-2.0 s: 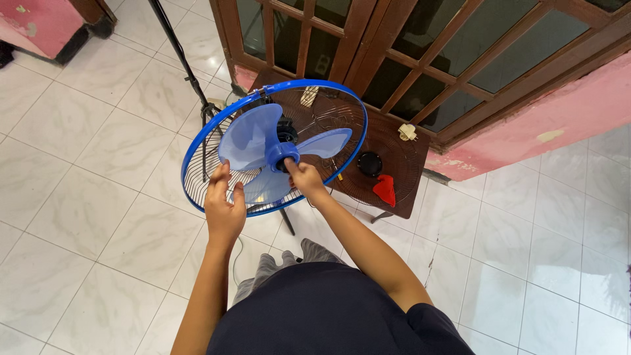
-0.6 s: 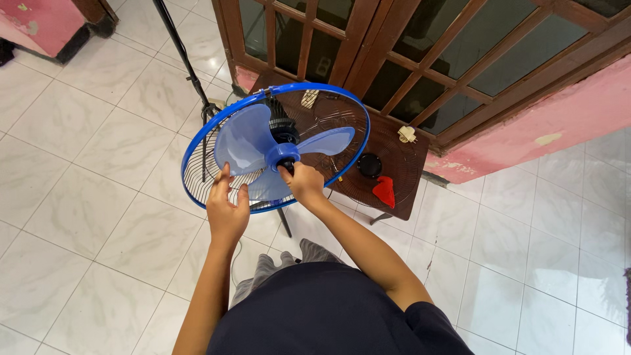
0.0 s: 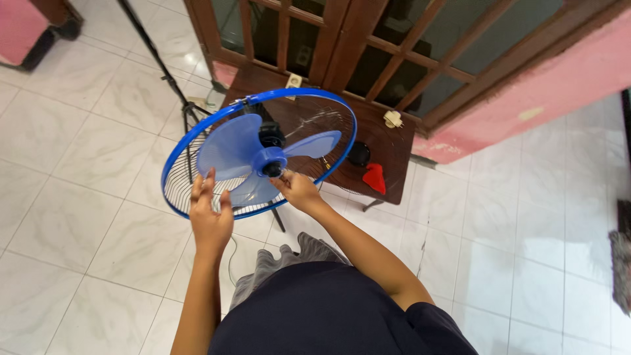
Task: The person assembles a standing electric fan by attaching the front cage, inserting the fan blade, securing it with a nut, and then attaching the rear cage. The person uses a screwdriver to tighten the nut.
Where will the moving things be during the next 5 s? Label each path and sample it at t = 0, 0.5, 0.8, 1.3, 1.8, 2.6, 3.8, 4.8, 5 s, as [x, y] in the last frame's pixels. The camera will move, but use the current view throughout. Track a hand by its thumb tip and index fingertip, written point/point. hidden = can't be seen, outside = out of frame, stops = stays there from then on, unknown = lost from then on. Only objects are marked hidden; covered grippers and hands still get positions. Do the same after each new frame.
black wire front fan cage: [358, 154] [358, 154] [358, 154] [358, 154] [358, 157] [359, 152] [392, 148] [384, 223] [360, 220]
red cloth: [375, 178] [375, 178] [375, 178] [375, 178] [381, 174] [401, 167] [385, 161] stops
black blade nut: [273, 169] [290, 152] stops
standing fan with blue blades and rim: [261, 154] [252, 136] stops
left hand: [225, 192]/[212, 170] [269, 217]/[272, 208] [321, 222]/[325, 214] [339, 204]/[339, 198] [332, 190]/[318, 188] [330, 182]/[325, 178] [341, 167]/[341, 177] [280, 246]/[278, 239] [254, 269]/[253, 261]
right hand: [271, 180]/[281, 188] [360, 222]/[360, 227] [388, 228]/[384, 231] [400, 201]/[398, 206] [382, 181]/[379, 177] [402, 172]/[402, 172] [435, 187]/[430, 174] [446, 209]/[439, 210] [437, 195]/[431, 200]

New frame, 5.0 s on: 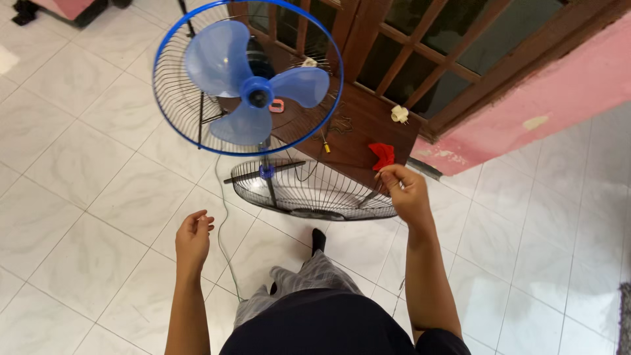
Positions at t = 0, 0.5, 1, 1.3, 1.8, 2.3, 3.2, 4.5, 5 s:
black wire front fan cage: [314, 192] [239, 127] [203, 113] [211, 116] [216, 115] [217, 110] [212, 111] [198, 108] [195, 109]
standing fan with blue blades and rim: [250, 81] [250, 81] [250, 81] [250, 81] [250, 81] [250, 81] [250, 81] [250, 81] [211, 109]
left hand: [203, 217]/[207, 213] [163, 184]/[165, 178] [151, 168]/[151, 163] [145, 160]/[146, 153] [142, 155]/[145, 147] [141, 149]/[143, 145] [142, 140]/[111, 130] [167, 91]/[152, 65] [168, 92]/[151, 61]
right hand: [383, 173]/[378, 178] [320, 86]/[315, 96] [260, 52]/[257, 64] [265, 52]/[262, 63] [277, 55]/[273, 66] [276, 54]/[273, 66] [270, 53]/[265, 64] [263, 62]/[260, 69] [256, 59]/[254, 57]

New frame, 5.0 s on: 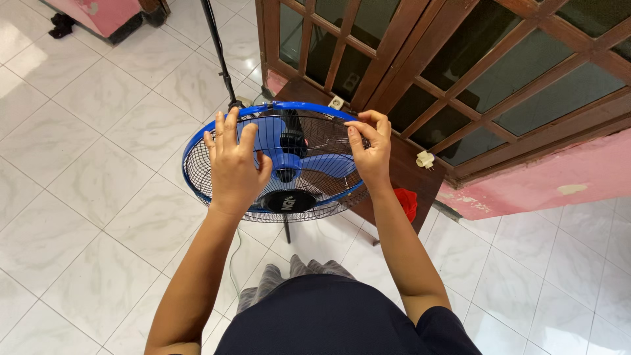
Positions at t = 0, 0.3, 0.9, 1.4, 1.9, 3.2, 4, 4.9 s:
left hand: [263, 156]/[254, 129] [257, 153]/[250, 127] [254, 151]/[246, 123] [249, 151]/[244, 125] [242, 150]/[237, 126] [244, 151]/[237, 128] [241, 154]/[234, 132] [246, 160]/[238, 136]
right hand: [349, 129]/[346, 126] [345, 126]/[349, 108] [337, 126]/[340, 112] [369, 138]/[365, 126] [381, 146]/[373, 130] [378, 158]/[374, 148] [374, 168]/[376, 154] [387, 155]/[384, 150]

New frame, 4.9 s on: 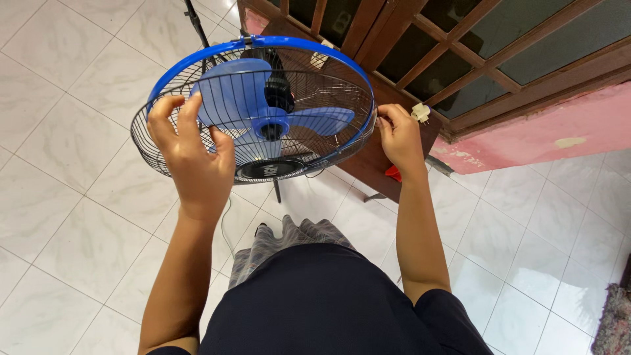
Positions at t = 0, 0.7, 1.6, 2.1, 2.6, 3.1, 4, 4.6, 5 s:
standing fan with blue blades and rim: [264, 110] [264, 110] [264, 110] [257, 122] [257, 118] [256, 119] [255, 119] [249, 123] [249, 127]
left hand: [214, 132]/[200, 102] [217, 131]/[203, 100] [221, 123]/[206, 90] [216, 120]/[204, 88] [213, 118]/[202, 89] stops
right hand: [379, 118]/[375, 113] [374, 123]/[371, 118] [376, 126]/[366, 114] [372, 124]/[364, 115] [371, 121]/[366, 116] [371, 120]/[370, 119] [363, 119]/[364, 108] [368, 124]/[363, 109] [358, 95]/[359, 78]

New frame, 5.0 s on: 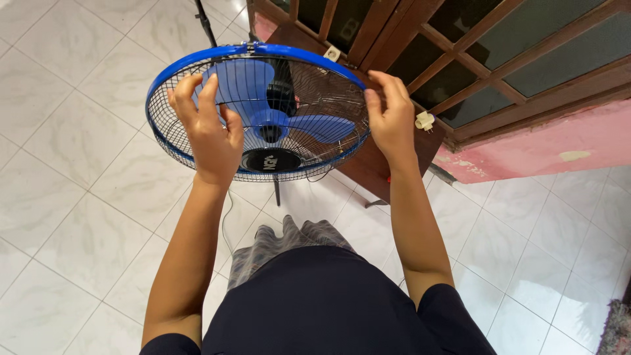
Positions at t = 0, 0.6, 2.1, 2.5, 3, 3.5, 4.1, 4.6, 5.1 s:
standing fan with blue blades and rim: [263, 113] [265, 115] [265, 121] [264, 122] [260, 125] [261, 126] [259, 125] [261, 125] [266, 124]
left hand: [225, 108]/[215, 77] [224, 110]/[215, 81] [228, 120]/[217, 91] stops
right hand: [367, 93]/[370, 76] [346, 91]/[342, 72] [303, 72]/[299, 61] [269, 74]/[271, 59] [251, 68]/[250, 50] [235, 64]/[239, 63] [242, 60]/[241, 60] [273, 57]/[271, 54] [348, 92]/[341, 83]

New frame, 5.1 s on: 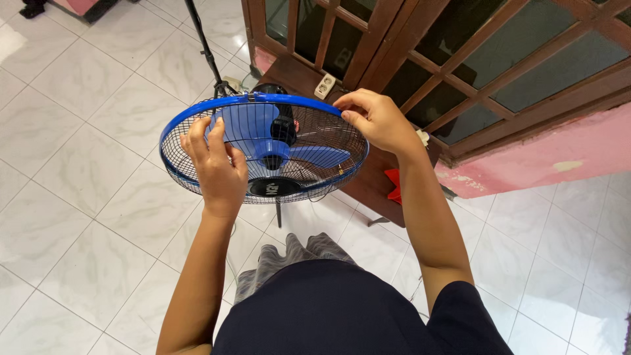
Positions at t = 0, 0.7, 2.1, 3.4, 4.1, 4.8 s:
black wire front fan cage: [264, 151] [262, 155] [258, 168] [265, 153] [268, 151] [260, 156]
left hand: [232, 146]/[221, 120] [238, 152]/[226, 125] [235, 170]/[238, 144] [165, 157]/[156, 142] [172, 162]/[176, 154] [216, 168]/[192, 153]
right hand: [342, 114]/[335, 106] [243, 105]/[240, 95] [257, 108]/[248, 83] [335, 99]/[336, 109] [326, 108]/[328, 117] [320, 114]/[321, 121]

